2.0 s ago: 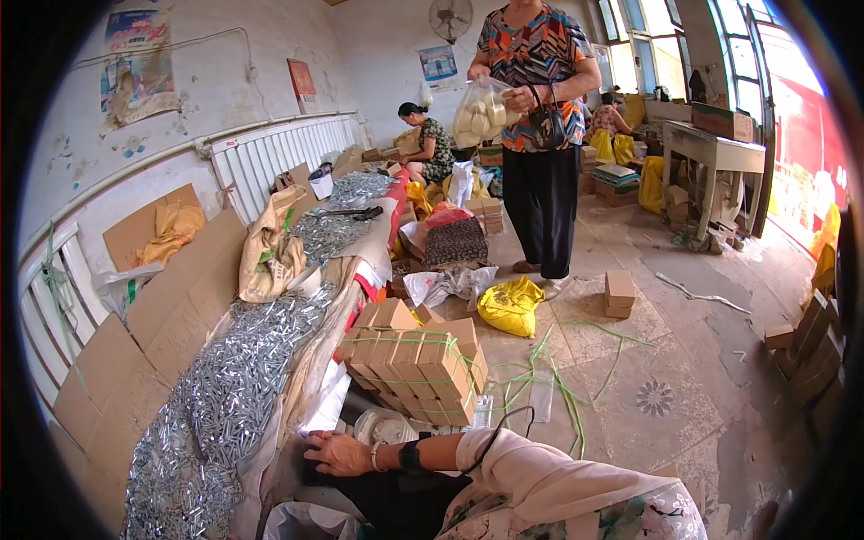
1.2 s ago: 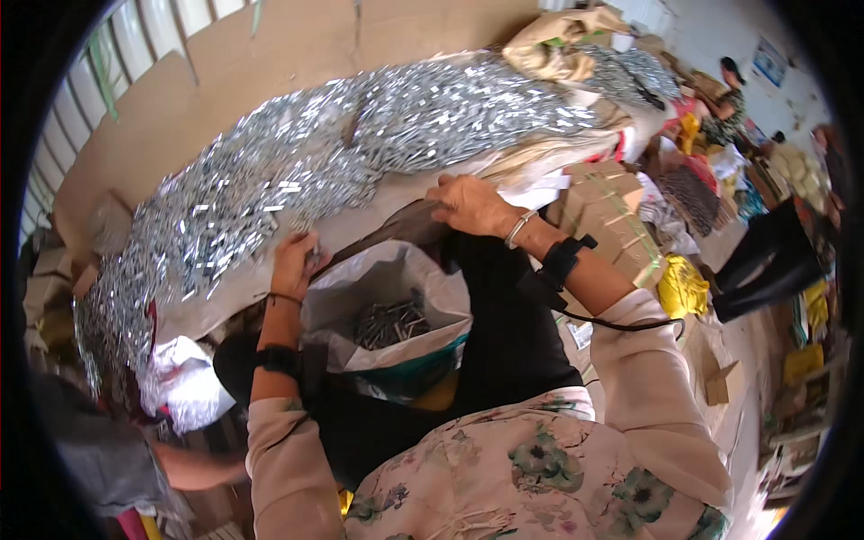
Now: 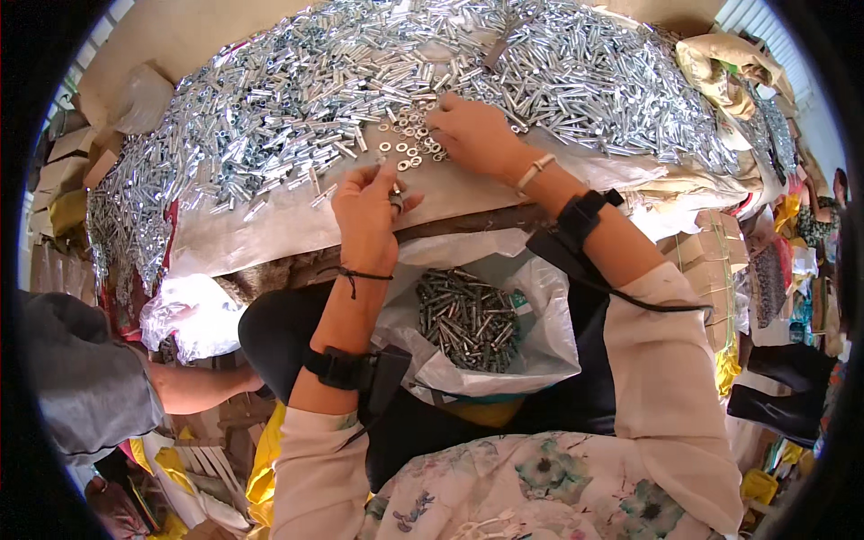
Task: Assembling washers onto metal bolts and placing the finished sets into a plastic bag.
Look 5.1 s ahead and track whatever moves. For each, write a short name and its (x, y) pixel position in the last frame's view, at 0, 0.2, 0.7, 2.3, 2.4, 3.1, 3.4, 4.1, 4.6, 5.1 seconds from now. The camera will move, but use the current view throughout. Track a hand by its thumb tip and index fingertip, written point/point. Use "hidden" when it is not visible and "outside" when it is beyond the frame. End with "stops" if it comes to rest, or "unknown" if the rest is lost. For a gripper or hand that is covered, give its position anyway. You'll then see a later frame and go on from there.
silver sleeve anchor bolt: (396, 197) (429, 181) (451, 183) (450, 180) (450, 180) (465, 184) (459, 194) (450, 180) hidden hidden
left hand: (391, 161)/(392, 171) (435, 174)/(434, 182) (457, 192)/(453, 197) (453, 186)/(453, 192) (453, 185)/(454, 191) (470, 198)/(471, 200) (460, 201)/(464, 196) (457, 197)/(454, 194) (441, 238)/(440, 227) (333, 193)/(324, 188)
right hand: (437, 137)/(437, 133) (457, 148)/(456, 145) (465, 169)/(457, 164) (511, 151)/(511, 148) (510, 150)/(510, 147) (485, 173)/(475, 165) (471, 179)/(466, 179) (440, 210)/(436, 171) (504, 134)/(506, 116) (511, 131)/(514, 126)

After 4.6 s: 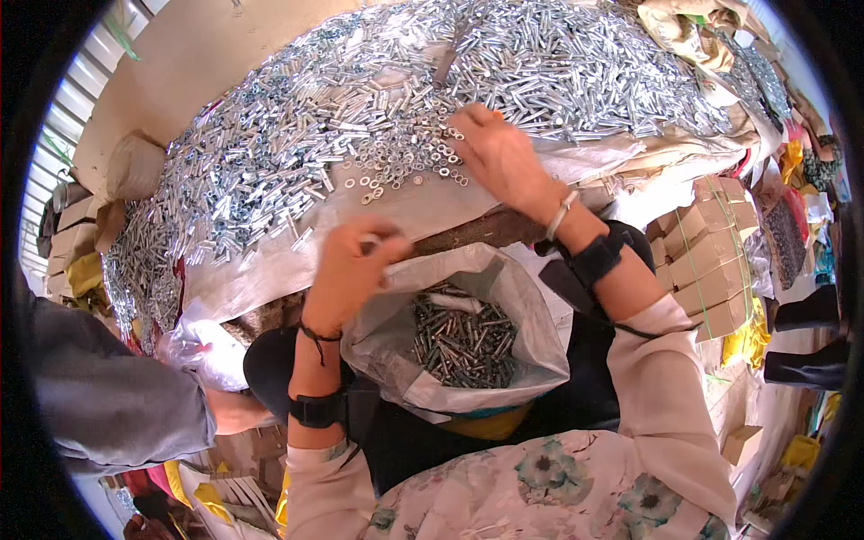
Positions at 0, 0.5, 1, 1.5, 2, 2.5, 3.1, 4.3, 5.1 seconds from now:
silver metal sleeve: hidden (309, 212) (367, 201) (380, 206) (392, 211) (362, 222) (392, 220) (393, 222) (409, 213)
silver threaded bolt: hidden (465, 109) (399, 208) (403, 204) (410, 201) (366, 222) (391, 216) (393, 218) (410, 208)
left hand: (410, 263)/(410, 252) (314, 234)/(306, 230) (360, 200)/(366, 201) (376, 204)/(379, 199) (383, 211)/(391, 206) (350, 206)/(364, 209) (397, 219)/(408, 229) (399, 222)/(405, 227) (414, 218)/(418, 225)
right hand: (459, 148)/(457, 129) (470, 142)/(472, 136) (426, 210)/(428, 201) (431, 208)/(426, 199) (441, 198)/(438, 191) (381, 211)/(371, 201) (403, 196)/(395, 188) (426, 215)/(415, 204) (425, 198)/(428, 192)

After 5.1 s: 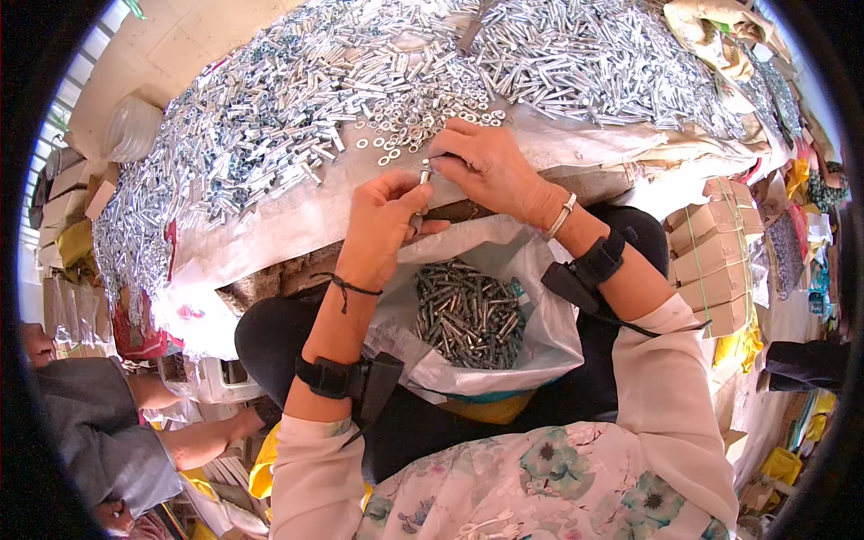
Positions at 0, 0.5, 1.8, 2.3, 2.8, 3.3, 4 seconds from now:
silver metal sleeve: (424, 178) (432, 184) (431, 183) (434, 183) (431, 187) (405, 165) hidden
silver threaded bolt: (425, 173) (433, 181) (432, 180) (435, 180) (433, 184) (406, 162) hidden
left hand: (430, 184)/(433, 192) (434, 191)/(434, 191) (434, 193)/(437, 189) (433, 193)/(436, 189) (432, 196)/(436, 197) (402, 169)/(402, 175) (321, 177)/(307, 182)
right hand: (443, 164)/(446, 158) (437, 163)/(433, 160) (449, 171)/(440, 164) (445, 169)/(438, 166) (445, 173)/(434, 166) (407, 302)/(372, 239) (517, 115)/(515, 108)

